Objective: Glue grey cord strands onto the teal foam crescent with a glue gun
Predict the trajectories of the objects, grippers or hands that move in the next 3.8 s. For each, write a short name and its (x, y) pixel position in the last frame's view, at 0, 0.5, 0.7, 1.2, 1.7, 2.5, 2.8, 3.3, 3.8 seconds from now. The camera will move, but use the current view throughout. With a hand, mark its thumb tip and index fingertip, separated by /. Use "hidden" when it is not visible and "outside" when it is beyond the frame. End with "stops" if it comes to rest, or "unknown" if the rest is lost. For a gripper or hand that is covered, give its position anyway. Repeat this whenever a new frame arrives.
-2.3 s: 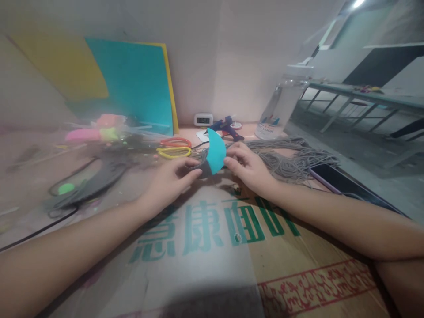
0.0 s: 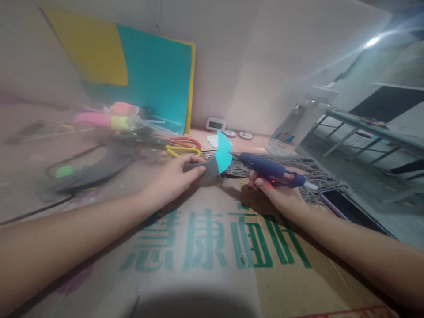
dark blue glue gun: (250, 143) (259, 174) stops

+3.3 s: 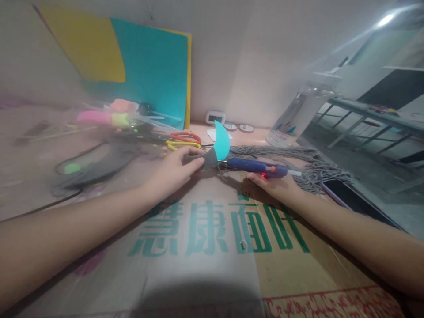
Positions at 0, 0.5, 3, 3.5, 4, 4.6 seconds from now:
teal foam crescent partly wrapped in grey cord: (217, 152) (218, 153) hidden (221, 160) (223, 163) (216, 151)

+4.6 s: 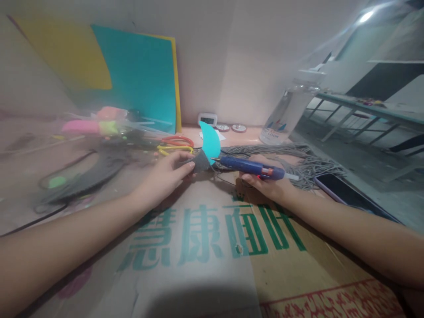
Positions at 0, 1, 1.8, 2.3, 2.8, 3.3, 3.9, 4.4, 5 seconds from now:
teal foam crescent partly wrapped in grey cord: (207, 154) (219, 174) (210, 156) (196, 146) (205, 152) (208, 155) (217, 168) (215, 166) (210, 154)
dark blue glue gun: (252, 168) (232, 117) (227, 127) stops
left hand: (197, 163)/(196, 162) (203, 178)/(203, 177) (200, 164)/(195, 167) (192, 154)/(187, 158) (197, 161)/(192, 163) (198, 164)/(193, 165) (205, 176)/(199, 177) (205, 173)/(199, 175) (201, 165)/(195, 166)
right hand: (239, 174)/(248, 176) (230, 128)/(230, 123) (243, 124)/(241, 128) (233, 176)/(231, 184) unknown

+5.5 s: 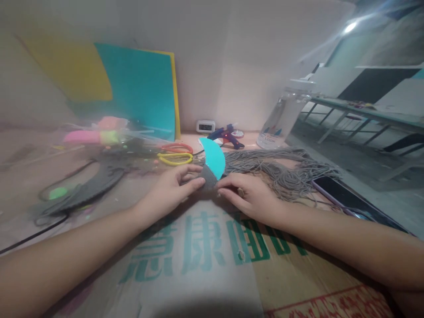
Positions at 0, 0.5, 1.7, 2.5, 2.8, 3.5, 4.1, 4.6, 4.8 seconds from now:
teal foam crescent partly wrapped in grey cord: (212, 168) (215, 178) (211, 171) (207, 169) stops
left hand: (206, 180)/(202, 175) (208, 187)/(206, 189) (210, 187)/(205, 188) (208, 184)/(202, 185) stops
right hand: (221, 191)/(216, 191) (227, 197)/(223, 195) (232, 165)/(230, 161) (231, 182)/(228, 184) (232, 182)/(228, 184) (233, 181)/(226, 181) (231, 180)/(229, 177) (231, 183)/(227, 184) (231, 181)/(227, 182)

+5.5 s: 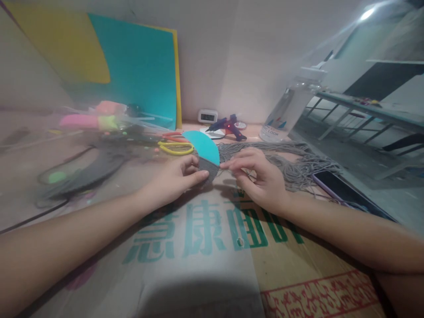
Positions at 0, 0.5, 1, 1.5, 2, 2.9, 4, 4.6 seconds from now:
teal foam crescent partly wrapped in grey cord: (209, 158) (209, 159) (210, 159) (212, 166) stops
left hand: (210, 173)/(203, 175) (210, 173)/(202, 175) (210, 174)/(199, 176) (211, 170)/(201, 179) (204, 162)/(197, 171) (204, 166)/(200, 170) (212, 171)/(204, 176) (208, 168)/(201, 180)
right hand: (235, 171)/(230, 171) (234, 169)/(227, 170) (228, 165)/(230, 163) (220, 173)/(223, 185) (220, 171)/(223, 181) (221, 173)/(222, 180) (215, 181)/(219, 184) (215, 181)/(221, 184)

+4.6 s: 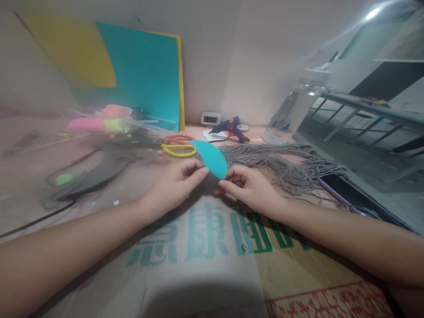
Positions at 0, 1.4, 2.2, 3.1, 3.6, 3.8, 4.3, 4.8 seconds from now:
left hand: (211, 170)/(204, 182) (210, 169)/(202, 182) (214, 181)/(210, 184) (214, 176)/(212, 180) (213, 173)/(205, 184) (211, 171)/(201, 186) (213, 173)/(211, 179) (214, 176)/(212, 181)

